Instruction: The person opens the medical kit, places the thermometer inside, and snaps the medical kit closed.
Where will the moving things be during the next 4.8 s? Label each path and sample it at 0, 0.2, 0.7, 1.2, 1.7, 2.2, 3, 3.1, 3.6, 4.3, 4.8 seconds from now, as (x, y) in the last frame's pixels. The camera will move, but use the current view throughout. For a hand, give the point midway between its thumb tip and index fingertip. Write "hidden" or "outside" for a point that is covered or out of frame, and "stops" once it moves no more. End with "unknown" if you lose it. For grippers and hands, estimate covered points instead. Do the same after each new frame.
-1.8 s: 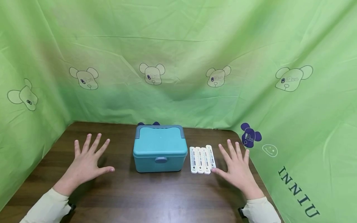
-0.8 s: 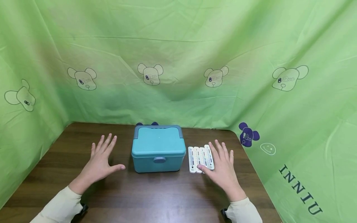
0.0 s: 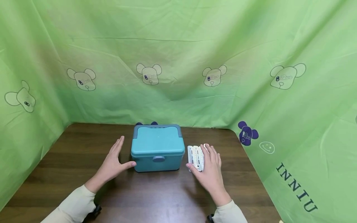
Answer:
left hand: (140, 149) (141, 149) (145, 149) stops
right hand: (204, 154) (200, 156) (191, 156) (180, 160) (170, 161) (167, 160) (167, 159) (168, 160) (170, 164) (171, 165) (189, 157)

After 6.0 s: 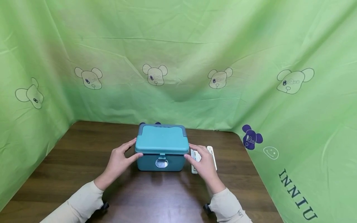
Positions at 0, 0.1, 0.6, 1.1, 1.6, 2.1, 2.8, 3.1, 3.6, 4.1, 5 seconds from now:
left hand: (149, 146) (149, 144) (149, 126) (151, 114) (152, 119) (151, 122) (151, 126) (151, 127) (151, 128) (151, 134) (151, 147)
right hand: (196, 150) (196, 148) (198, 128) (197, 115) (193, 120) (193, 124) (192, 129) (192, 130) (193, 130) (195, 136) (198, 153)

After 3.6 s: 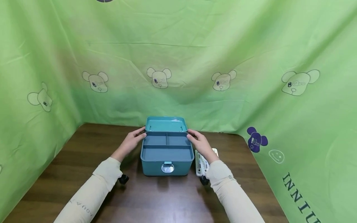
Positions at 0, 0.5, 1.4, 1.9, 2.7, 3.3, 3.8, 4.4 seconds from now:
white thermometer case: (215, 153) (215, 153) (215, 153) (215, 153) (215, 153) (217, 160) (219, 157) (215, 144)
left hand: (155, 130) (155, 136) (155, 149) stops
right hand: (197, 132) (199, 138) (202, 155) (221, 161) (229, 168) (228, 170) (236, 167) (238, 153)

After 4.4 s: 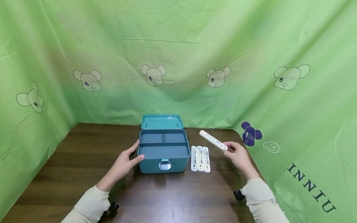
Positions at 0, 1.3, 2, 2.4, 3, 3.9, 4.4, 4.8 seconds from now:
white thermometer case: (213, 140) (181, 144) (167, 151) (161, 152) (158, 154) stops
right hand: (233, 148) (204, 142) (188, 147) (183, 149) (179, 153) (179, 155) (183, 146) (201, 142)

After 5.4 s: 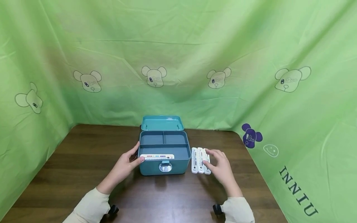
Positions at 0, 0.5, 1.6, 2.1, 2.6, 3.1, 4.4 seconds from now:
white thermometer case: (206, 160) (206, 160) (207, 161) (214, 161) (217, 155) (210, 141) (183, 146)
right hand: (214, 156) (214, 161) (218, 171) (228, 172) (233, 166) (231, 151) (204, 142)

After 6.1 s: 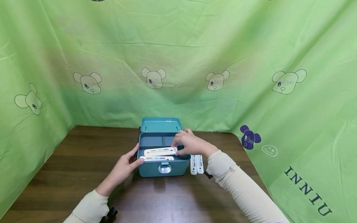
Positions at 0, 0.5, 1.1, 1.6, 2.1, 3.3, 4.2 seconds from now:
right hand: (183, 151) (181, 153) (179, 152) (180, 152) (188, 144) (207, 159) (209, 166)

